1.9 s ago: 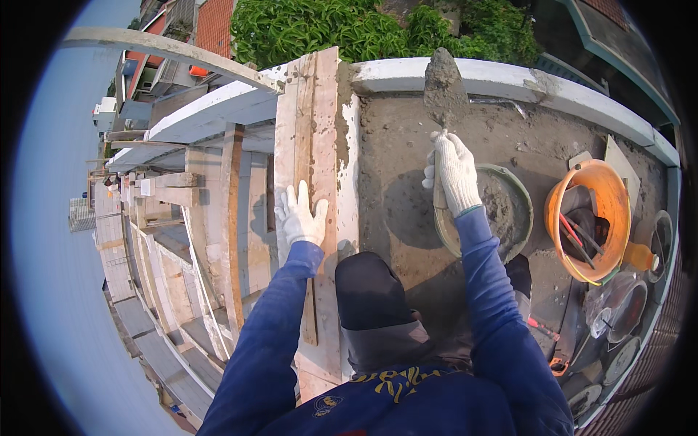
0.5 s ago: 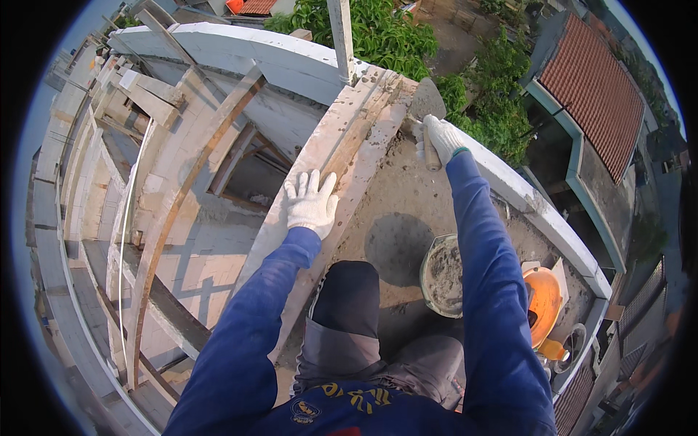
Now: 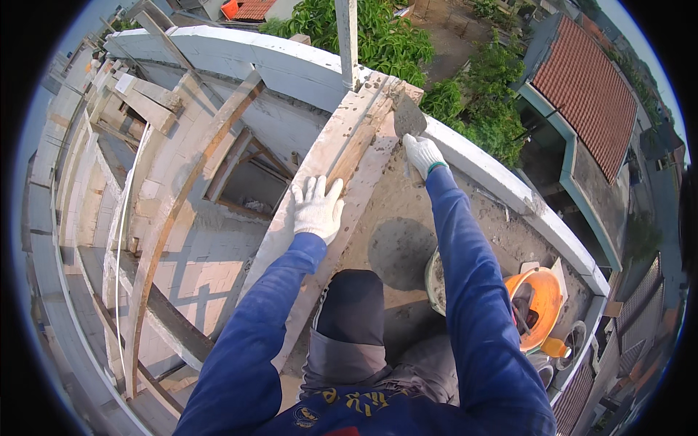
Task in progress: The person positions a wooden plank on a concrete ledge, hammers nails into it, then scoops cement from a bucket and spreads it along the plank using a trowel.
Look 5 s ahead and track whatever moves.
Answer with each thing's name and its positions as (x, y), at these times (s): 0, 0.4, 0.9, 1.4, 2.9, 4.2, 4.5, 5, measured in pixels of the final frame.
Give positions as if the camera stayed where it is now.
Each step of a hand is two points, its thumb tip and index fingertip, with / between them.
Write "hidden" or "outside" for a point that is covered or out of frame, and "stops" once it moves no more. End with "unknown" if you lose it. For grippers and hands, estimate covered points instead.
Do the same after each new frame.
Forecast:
steel trowel with wooden handle: (410, 125) (446, 196) (376, 233) (375, 129) (416, 123) (477, 295) (491, 281) (449, 291)
long narrow wooden strip: (335, 180) (307, 194) (289, 250) (293, 243) (295, 233) (312, 218) stops
left hand: (339, 204)/(337, 181) (318, 197)/(312, 168) (295, 264)/(274, 237) (305, 263)/(286, 242) (307, 253)/(288, 231) (314, 224)/(298, 200) (312, 228)/(298, 209) (307, 224)/(292, 205)
right hand: (408, 136)/(406, 145) (434, 214)/(431, 213) (392, 246)/(389, 251) (382, 139)/(376, 149) (423, 131)/(424, 138) (476, 316)/(484, 315) (489, 304)/(496, 303) (453, 300)/(445, 306)

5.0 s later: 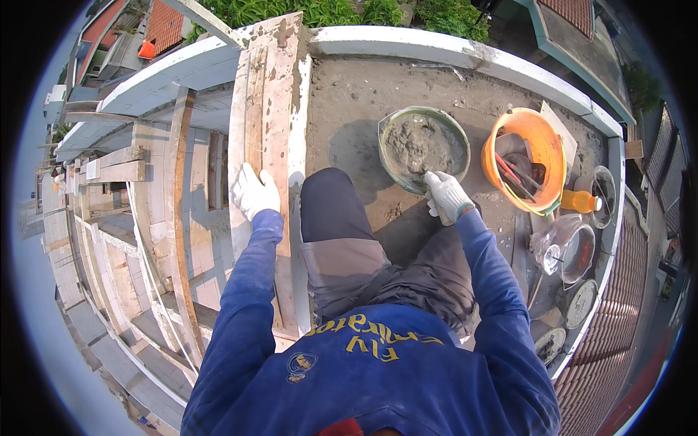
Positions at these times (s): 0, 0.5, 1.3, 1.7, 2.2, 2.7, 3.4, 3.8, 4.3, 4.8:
steel trowel with wooden handle: (422, 170) (428, 182) (424, 81) (344, 107) (468, 162) (430, 175) (382, 120) (341, 77) (439, 126) (464, 147)
right hand: (429, 177)/(427, 187) (434, 200)/(430, 210) (382, 89)/(404, 93) (322, 136)/(336, 126) (469, 182)/(477, 184) (434, 186)/(427, 198) (379, 137)/(370, 139) (327, 92)/(339, 92) (427, 159)/(435, 153) (466, 164)/(474, 161)

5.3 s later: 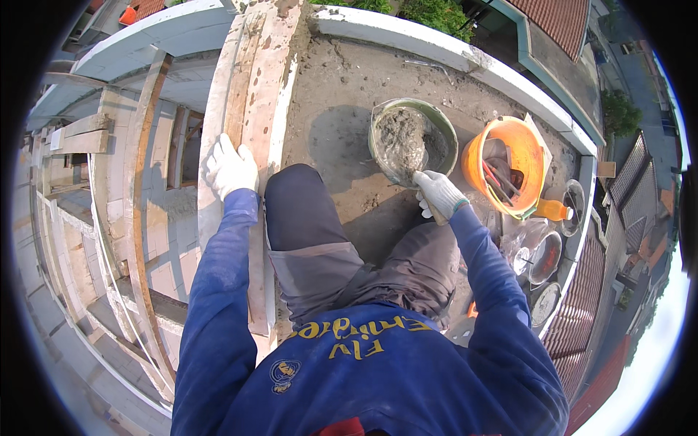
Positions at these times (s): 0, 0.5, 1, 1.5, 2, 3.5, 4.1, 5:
steel trowel with wooden handle: (413, 166) (425, 165) (423, 168) (423, 168) (431, 166) (404, 150) (316, 71) (431, 143)
orange bucket of tools: (505, 167) (505, 167) (505, 167) (519, 150) (525, 150) stops
left hand: (240, 147)/(220, 135) (234, 150)/(216, 139) (226, 149)/(208, 139) (225, 150)/(207, 139) (232, 152)/(213, 140) stops
right hand: (417, 174)/(418, 183) (431, 183)/(434, 188) (474, 182)/(466, 194) (491, 155)/(488, 148) (435, 190)/(449, 187) (406, 169)/(396, 179) (315, 94)/(330, 90) (445, 162)/(453, 161)

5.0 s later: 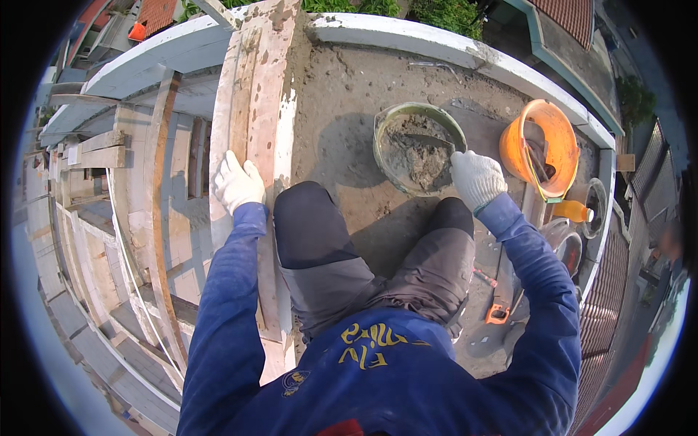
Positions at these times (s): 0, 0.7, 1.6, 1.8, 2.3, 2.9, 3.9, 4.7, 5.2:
steel trowel with wooden handle: (443, 147) (424, 178) (311, 109) (363, 127) (449, 147) (435, 181) (401, 69) (444, 179) (433, 182)
right hand: (458, 167)/(466, 165) (433, 193)/(427, 206) (310, 133)/(322, 127) (343, 161)/(351, 152) (453, 164)/(460, 165) (444, 196)/(437, 209) (363, 73)/(373, 79) (448, 194)/(449, 209) (440, 200)/(434, 213)

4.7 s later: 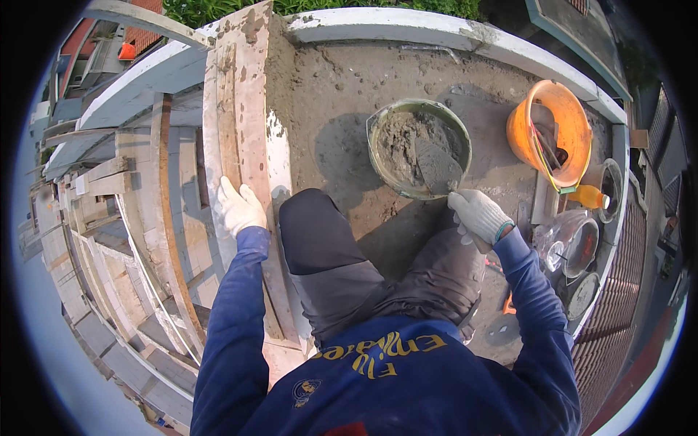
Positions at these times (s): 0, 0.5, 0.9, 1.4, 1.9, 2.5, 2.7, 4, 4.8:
steel trowel with wooden handle: (445, 180) (435, 183) (387, 72) (284, 5) (413, 110) (416, 173) (434, 190) (382, 172) (499, 190)
left hand: (244, 187)/(222, 179) (242, 190)/(220, 182) (240, 193)/(218, 184) (244, 195)/(222, 184) (245, 191)/(223, 181) (245, 184)/(225, 175) (246, 183)/(225, 175) (247, 202)/(226, 188) (251, 195)/(227, 182)
right hand: (451, 197)/(454, 211) (442, 204)/(438, 216) (388, 91)/(378, 100) (278, 24)/(288, 27) (413, 139)/(411, 140) (429, 183)/(427, 196) (447, 207)/(439, 220) (371, 211)/(377, 198) (501, 232)/(511, 222)

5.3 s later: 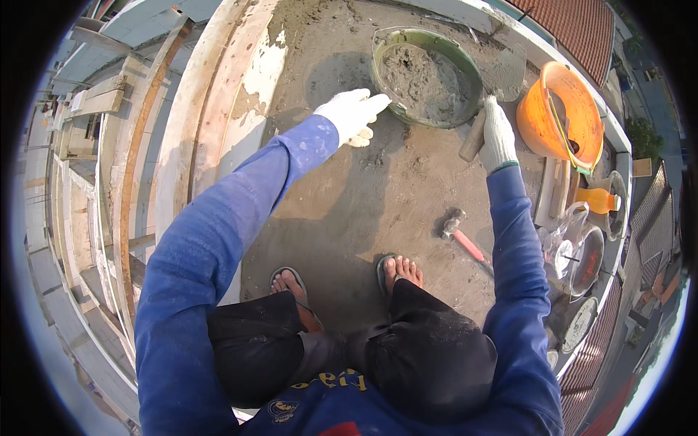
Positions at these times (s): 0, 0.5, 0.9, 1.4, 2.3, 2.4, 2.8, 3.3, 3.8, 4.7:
steel trowel with wooden handle: (496, 89) (509, 145) (556, 167) (478, 146) (504, 176) (506, 170) (499, 144) (521, 157) (515, 175) (513, 176)
green bucket of cement: (426, 77) (452, 122) (477, 161) (478, 160) (478, 166) (478, 166) (478, 166) (474, 166) stops
hammer with red handle: (468, 243) (468, 243) (468, 243) (468, 243) (468, 243) (468, 243) (474, 300) (465, 296) stops
hand saw with orange handle: (524, 253) (524, 253) (524, 253) (524, 253) (524, 253) (524, 253) (524, 253) (524, 253) (524, 253) (483, 290)
left hand: (386, 99)/(366, 97) (418, 139)/(396, 126) (452, 186)/(430, 163) (454, 186)/(439, 162) (444, 233)/(436, 218) (449, 242)/(440, 224) (457, 277)/(448, 269) (434, 172)/(430, 170) (438, 179)/(428, 167) (429, 185)/(421, 168)
right hand: (491, 103)/(481, 107) (511, 163)/(500, 163) (557, 200)/(560, 201) (503, 182)/(503, 177) (522, 205)/(532, 206) (526, 205)/(537, 205) (513, 161)/(519, 161) (547, 193)/(551, 187) (532, 168)/(540, 168) (488, 342)/(498, 337)

